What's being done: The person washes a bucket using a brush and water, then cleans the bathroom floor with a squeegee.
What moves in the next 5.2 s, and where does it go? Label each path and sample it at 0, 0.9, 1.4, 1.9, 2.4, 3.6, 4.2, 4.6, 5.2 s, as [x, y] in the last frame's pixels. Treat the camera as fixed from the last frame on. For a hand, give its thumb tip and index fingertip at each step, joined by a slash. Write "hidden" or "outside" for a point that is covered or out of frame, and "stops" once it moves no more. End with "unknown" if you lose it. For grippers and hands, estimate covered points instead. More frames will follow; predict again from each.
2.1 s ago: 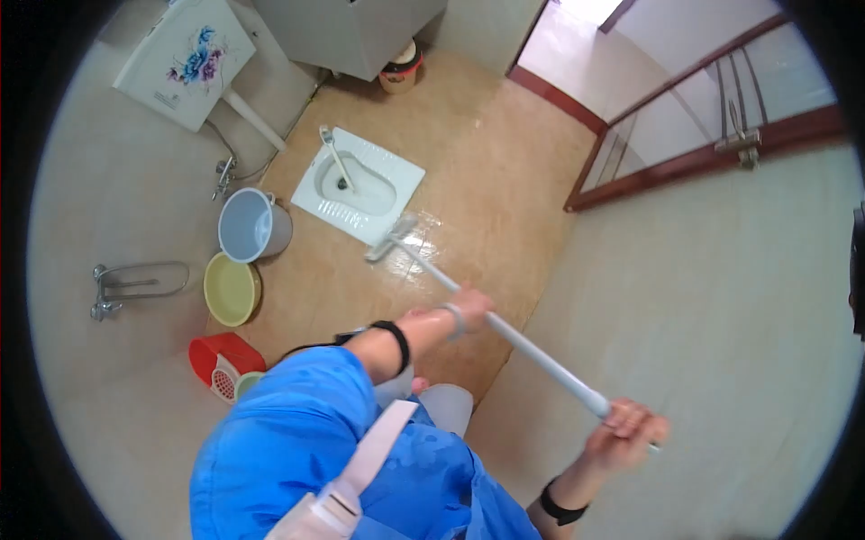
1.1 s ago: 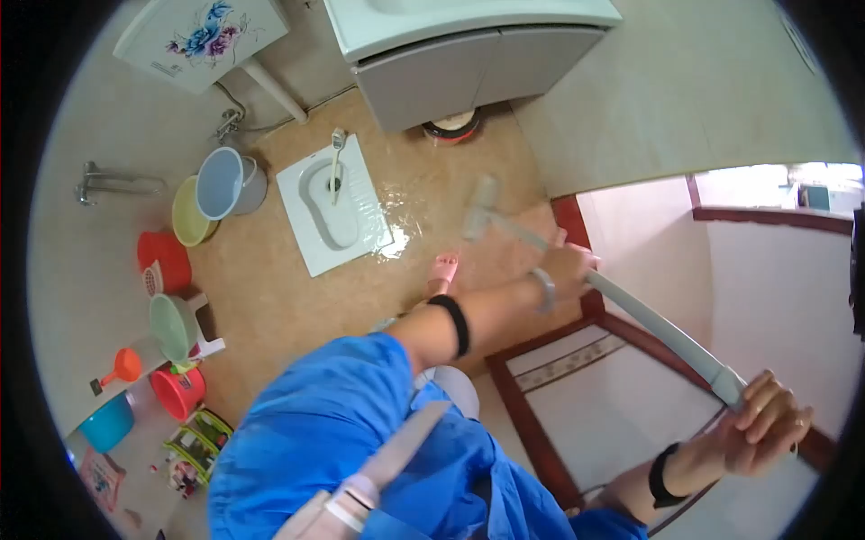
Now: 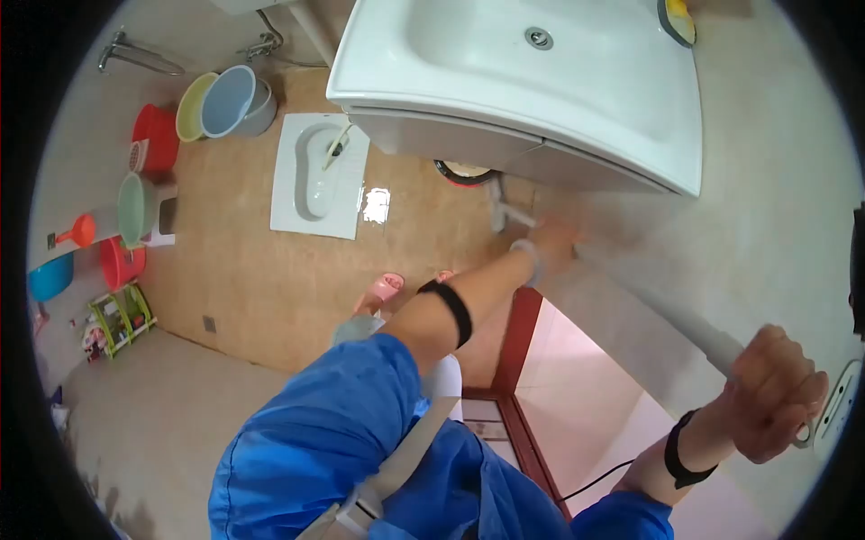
long-handled floor squeegee brush: [595, 256] [454, 281] [189, 244] [155, 219] [117, 229] [175, 250] [144, 267] [129, 246] [132, 197]
white toilet brush: [339, 139] [339, 139] [339, 139] [339, 139] [339, 139] [348, 153] [384, 66] [387, 24] [394, 32]
left hand: [572, 255]/[576, 242] [489, 287]/[488, 281] [245, 241]/[248, 232] [177, 208]/[183, 210] [107, 232]/[111, 227] [100, 247]/[110, 256] [107, 286]/[113, 282] [104, 248]/[110, 256] [101, 198]/[107, 200]
right hand: [790, 413]/[773, 403] [752, 441]/[720, 448] [95, 273]/[130, 301] [57, 177]/[74, 185] [275, 128]/[279, 122] [352, 152]/[356, 150] [341, 77]/[354, 71] [342, 32]/[360, 24] [349, 57]/[373, 45]

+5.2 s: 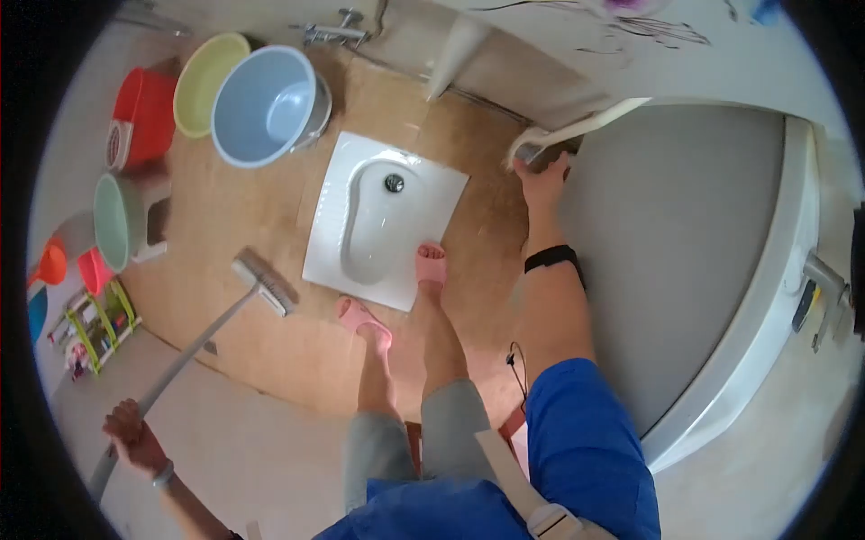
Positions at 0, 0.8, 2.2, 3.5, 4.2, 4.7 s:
long-handled floor squeegee brush: [151, 397] [359, 290] [375, 287] [339, 288] [323, 320] [273, 339]
white toilet brush: [574, 130] [599, 103] stops
small bin with red bag and black rim: hidden [555, 263] [545, 294] stops
left hand: [105, 422]/[118, 426] [196, 356]/[200, 356] [261, 317]/[273, 311] [183, 392]/[194, 408] [189, 428]/[204, 439] [188, 489]/[206, 496]
right hand: [516, 159]/[553, 151] [509, 274]/[519, 262] [460, 248]/[474, 243] [379, 256]/[397, 245] [380, 263]/[395, 254] [307, 283]/[328, 269]

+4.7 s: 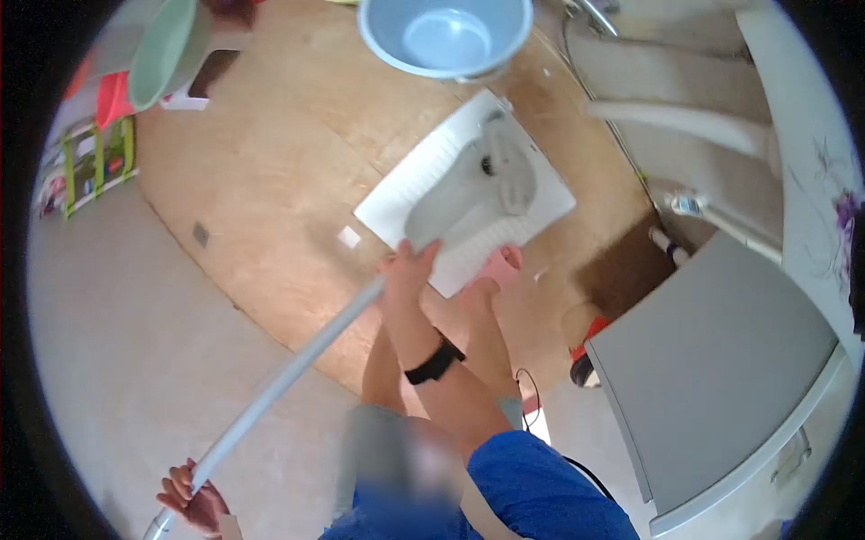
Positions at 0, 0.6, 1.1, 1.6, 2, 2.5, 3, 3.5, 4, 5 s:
long-handled floor squeegee brush: [358, 305] [336, 374] [268, 427] [94, 460] [56, 358] hidden [69, 275] [52, 325] hidden hidden
left hand: [161, 481]/[187, 492] [264, 515]/[276, 511] [227, 526]/[238, 522] unknown
right hand: [408, 242]/[433, 234] [350, 275]/[381, 255] [306, 311]/[329, 286] [98, 435]/[82, 410] unknown

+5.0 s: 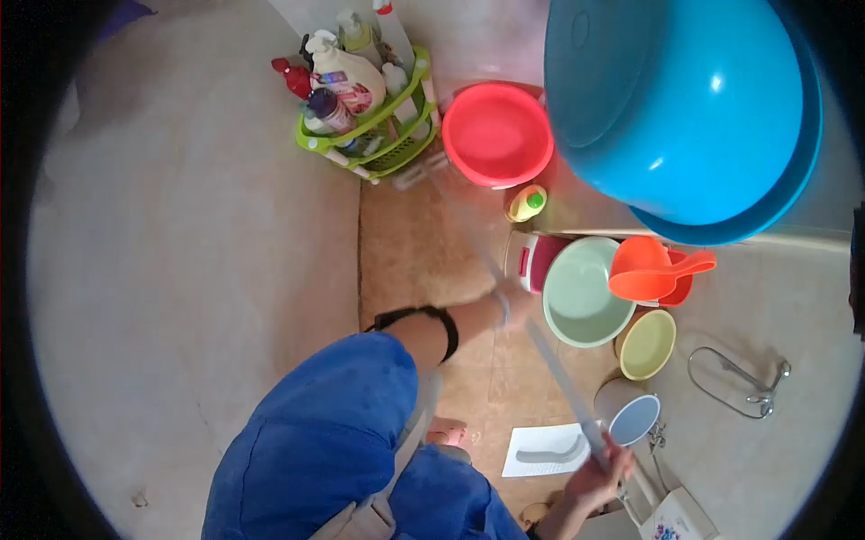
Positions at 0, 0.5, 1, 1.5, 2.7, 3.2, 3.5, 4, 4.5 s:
long-handled floor squeegee brush: [524, 317] [513, 349] [529, 425] outside outside outside outside outside outside
left hand: [520, 315]/[522, 314] [502, 346]/[501, 337] [512, 411]/[518, 409] outside outside outside outside outside outside
right hand: [634, 455]/[621, 455] [585, 488]/[585, 486] [556, 539]/[553, 539] outside outside outside outside outside outside

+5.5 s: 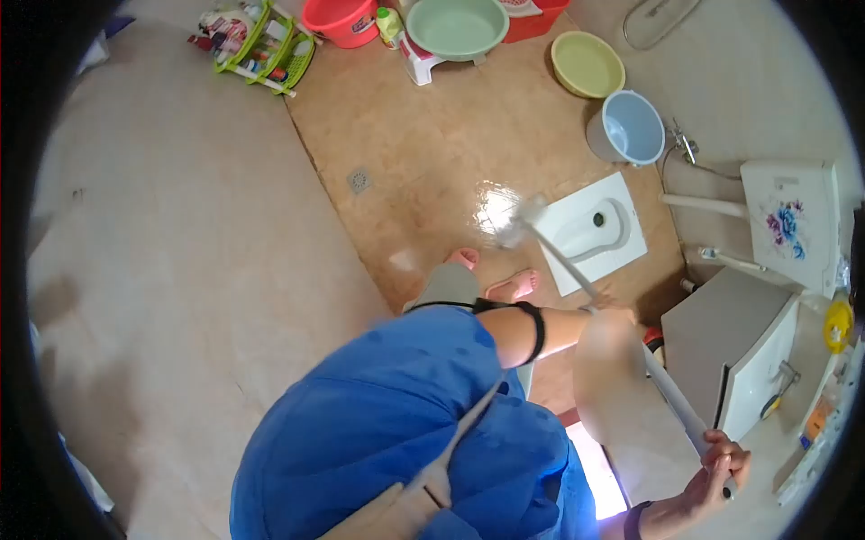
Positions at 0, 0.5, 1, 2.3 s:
long-handled floor squeegee brush: [624, 331] [523, 255] [727, 323] [98, 102]
left hand: [616, 333]/[622, 330] [509, 247]/[505, 244] [714, 321]/[709, 318] [203, 136]/[195, 152]
right hand: [726, 455]/[720, 462] [620, 336]/[623, 336] [796, 464]/[815, 403] unknown

